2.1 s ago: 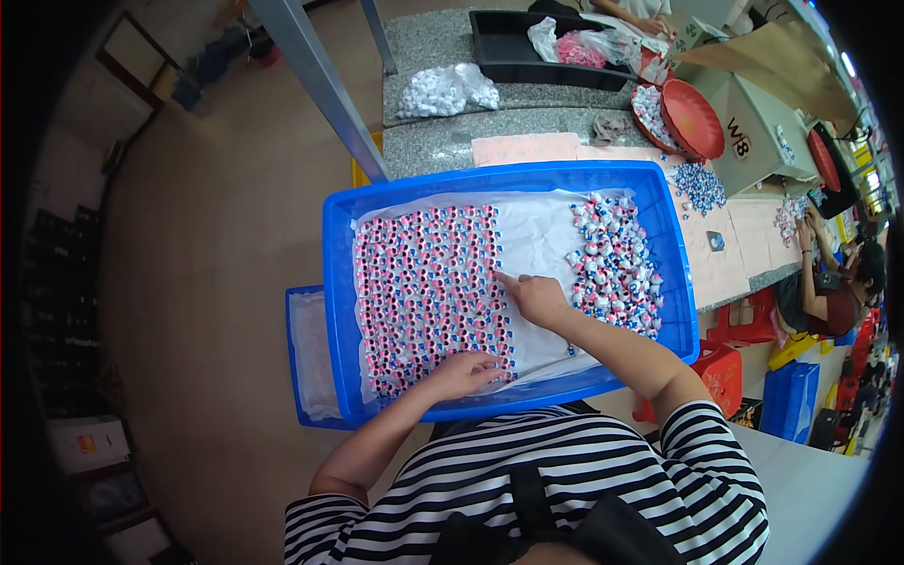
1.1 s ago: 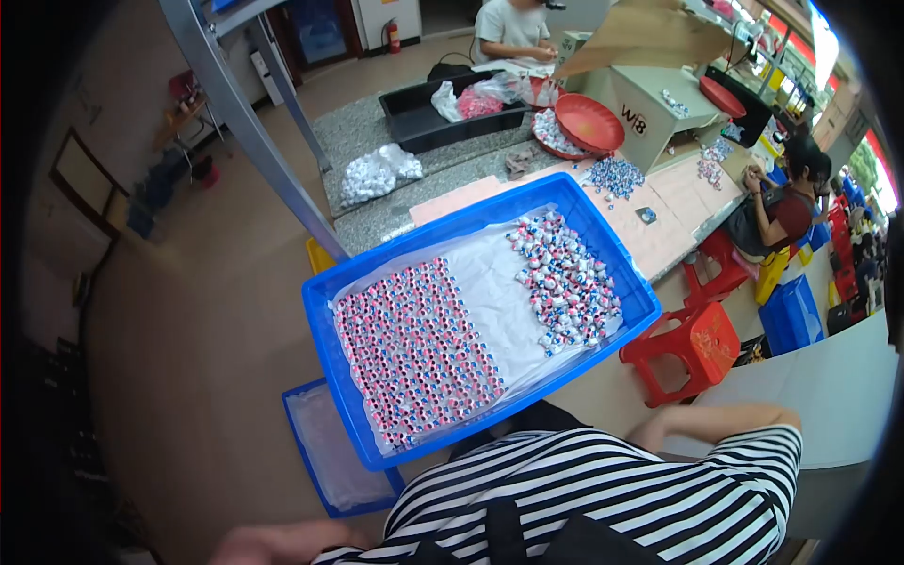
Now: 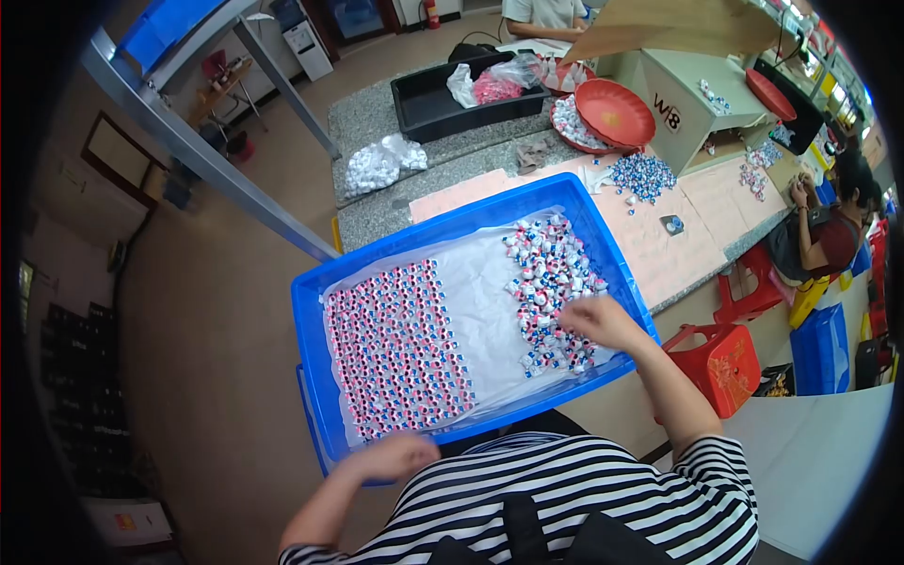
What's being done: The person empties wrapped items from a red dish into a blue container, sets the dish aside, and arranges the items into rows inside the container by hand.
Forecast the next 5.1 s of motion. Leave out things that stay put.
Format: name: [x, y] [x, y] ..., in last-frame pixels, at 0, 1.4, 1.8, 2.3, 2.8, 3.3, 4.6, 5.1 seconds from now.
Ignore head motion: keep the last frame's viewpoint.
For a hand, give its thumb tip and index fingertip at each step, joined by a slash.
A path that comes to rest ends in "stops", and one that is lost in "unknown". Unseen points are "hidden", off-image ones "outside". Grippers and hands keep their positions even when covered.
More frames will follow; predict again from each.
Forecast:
pink, white and blue wrapped item: hidden [506, 260] [454, 256] [445, 259] stops
left hand: [433, 460]/[434, 457] [462, 282]/[456, 270] [455, 290]/[450, 277] [447, 281]/[443, 272] [446, 273]/[441, 264] [445, 277]/[438, 264] [447, 284]/[445, 273] [447, 284]/[445, 274]
right hand: [566, 327]/[565, 327] [510, 263]/[506, 256] [460, 264]/[456, 254] [449, 261]/[445, 255] [460, 252]/[457, 247] [507, 243]/[509, 240] [489, 250]/[493, 246] [520, 226]/[527, 219]

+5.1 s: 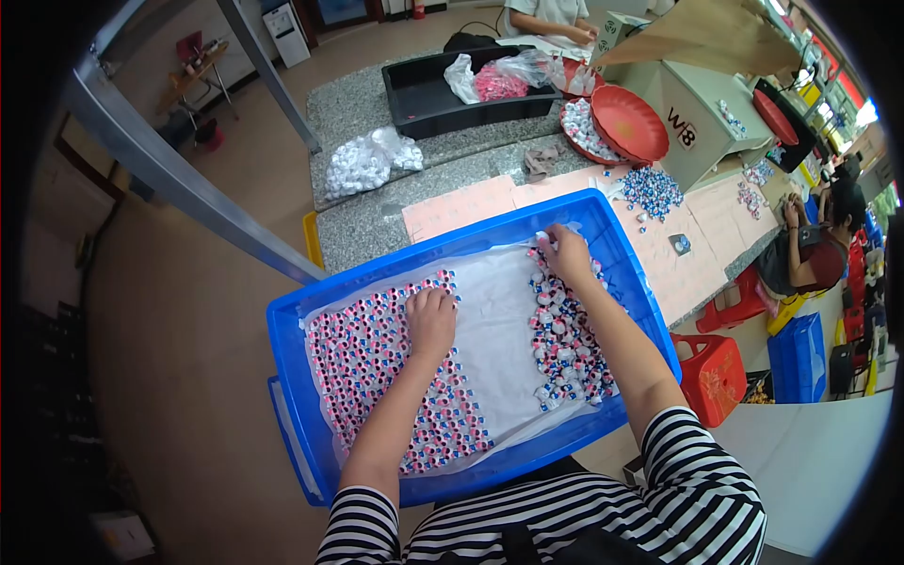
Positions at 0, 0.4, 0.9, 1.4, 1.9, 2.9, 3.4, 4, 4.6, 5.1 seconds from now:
pink, white and blue wrapped item: [544, 243] [467, 310] [457, 315] stops
pink, white and blue wrapped item: hidden hidden hidden hidden hidden [526, 281] [492, 353] [468, 343] stops
pink, white and blue wrapped item: hidden hidden hidden hidden [560, 258] [555, 278] [489, 319] [465, 327] stops
pink, white and blue wrapped item: hidden hidden hidden hidden hidden hidden hidden hidden [541, 308] [486, 354]
left hand: [455, 311]/[453, 299] [449, 312]/[450, 298] [445, 314]/[450, 303] [493, 294]/[502, 283] [534, 260]/[534, 251] [518, 294]/[523, 283] [493, 361]/[492, 349] [473, 354]/[466, 340] [469, 354]/[461, 338] [468, 364]/[461, 348]
right hand: [538, 245]/[545, 237] [468, 313]/[472, 303] [484, 296]/[484, 290] [550, 254]/[555, 248] [565, 265]/[562, 258] [556, 282]/[556, 274] [502, 321]/[499, 315] [473, 331]/[469, 326] [550, 329]/[544, 318] [495, 362]/[485, 349]

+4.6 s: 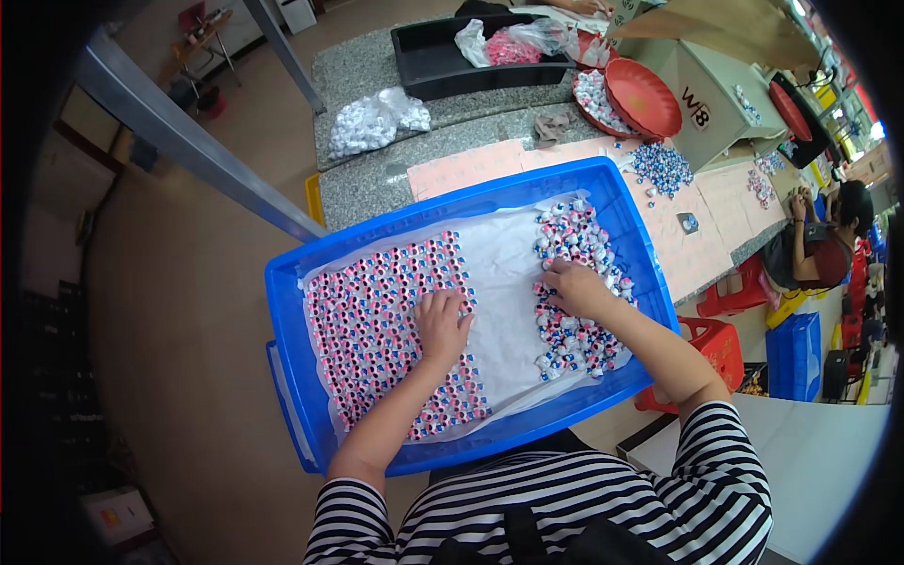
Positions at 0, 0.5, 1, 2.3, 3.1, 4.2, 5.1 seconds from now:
pink, white and blue wrapped item: [547, 274] [489, 318] [475, 320] stops
pink, white and blue wrapped item: hidden hidden hidden [536, 260] [482, 332] stops
left hand: [471, 318]/[464, 301] [469, 328]/[464, 311] [473, 335]/[471, 322] [459, 339]/[457, 326] [453, 354]/[450, 344] [479, 350]/[478, 334] [472, 352]/[475, 341]
right hand: [555, 297]/[549, 285] [497, 327]/[487, 314] [509, 301]/[506, 294] [549, 272]/[538, 265] [499, 340]/[489, 333] [516, 331]/[513, 323] [544, 270]/[541, 263]

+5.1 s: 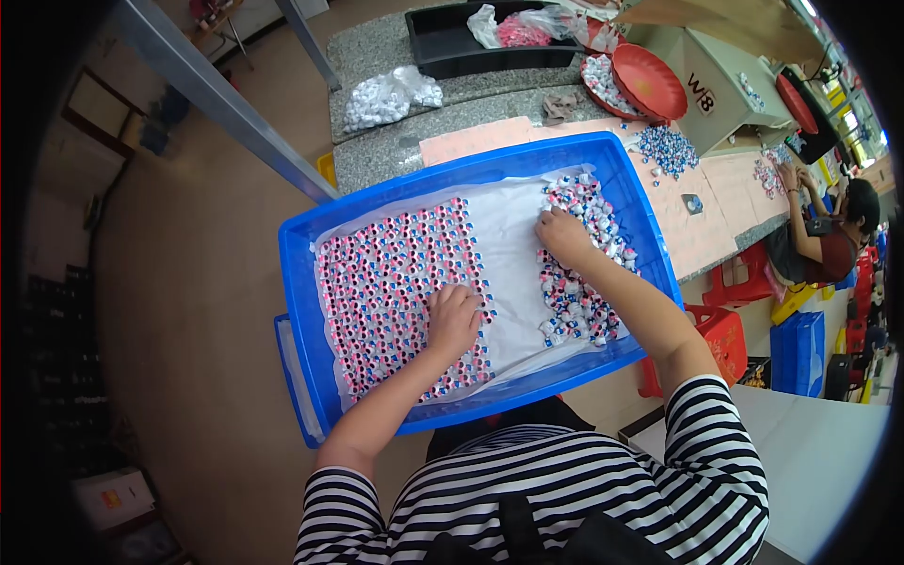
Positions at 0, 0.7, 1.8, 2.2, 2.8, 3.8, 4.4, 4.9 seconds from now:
pink, white and blue wrapped item: [544, 216] [495, 321] [491, 313] stops
pink, white and blue wrapped item: hidden hidden [516, 313] [500, 340] [498, 334] stops
pink, white and blue wrapped item: hidden hidden hidden hidden [538, 270] [508, 345] [504, 354] [503, 355]
left hand: [477, 313]/[480, 301] [493, 347]/[493, 329] [493, 339]/[492, 328] [492, 338]/[494, 330] [495, 351]/[499, 341] [486, 363]/[487, 351] [500, 366]/[497, 357] [498, 363]/[500, 357]
right hand: [549, 238]/[547, 231] [499, 339]/[502, 323] [520, 317]/[524, 306] [506, 347]/[510, 336] [539, 288]/[538, 284] [510, 354]/[513, 337] [514, 340]/[519, 327] [549, 290]/[548, 284]

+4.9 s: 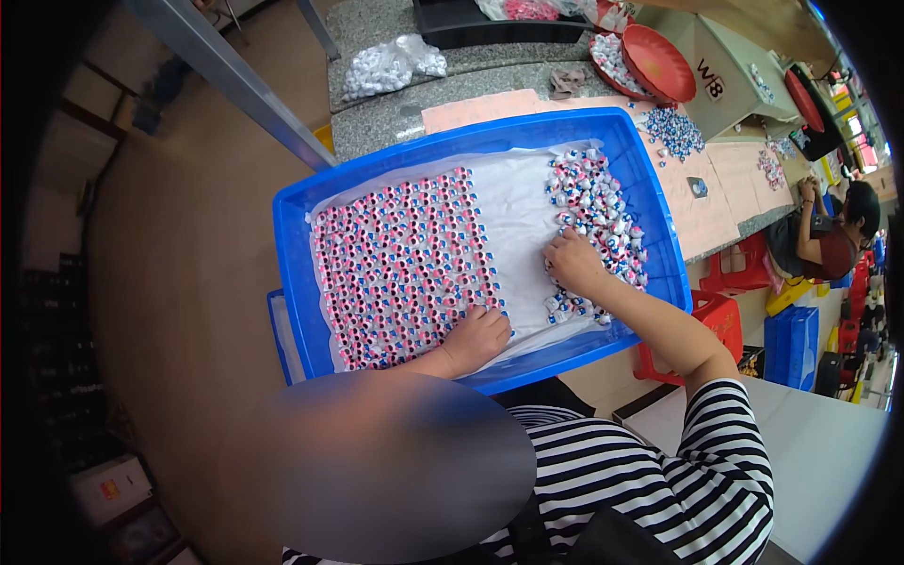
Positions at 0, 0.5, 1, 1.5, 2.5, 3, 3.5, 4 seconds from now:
pink, white and blue wrapped item: [549, 254] [531, 280] [524, 333] [517, 347] stops
pink, white and blue wrapped item: hidden hidden hidden hidden hidden [563, 219] [532, 206] [491, 164]
left hand: [501, 340]/[504, 333] [504, 339]/[504, 334] [483, 372]/[498, 367] [500, 342]/[506, 333] [498, 339]/[499, 332] [504, 338]/[504, 329] [506, 306]/[507, 301] [464, 215]/[463, 210]
right hand: [555, 265]/[553, 259] [528, 292]/[531, 280] [524, 347]/[523, 331] [527, 355]/[523, 343] [516, 346]/[517, 339] [563, 251]/[561, 241] [536, 214]/[537, 205] [494, 175]/[493, 167]

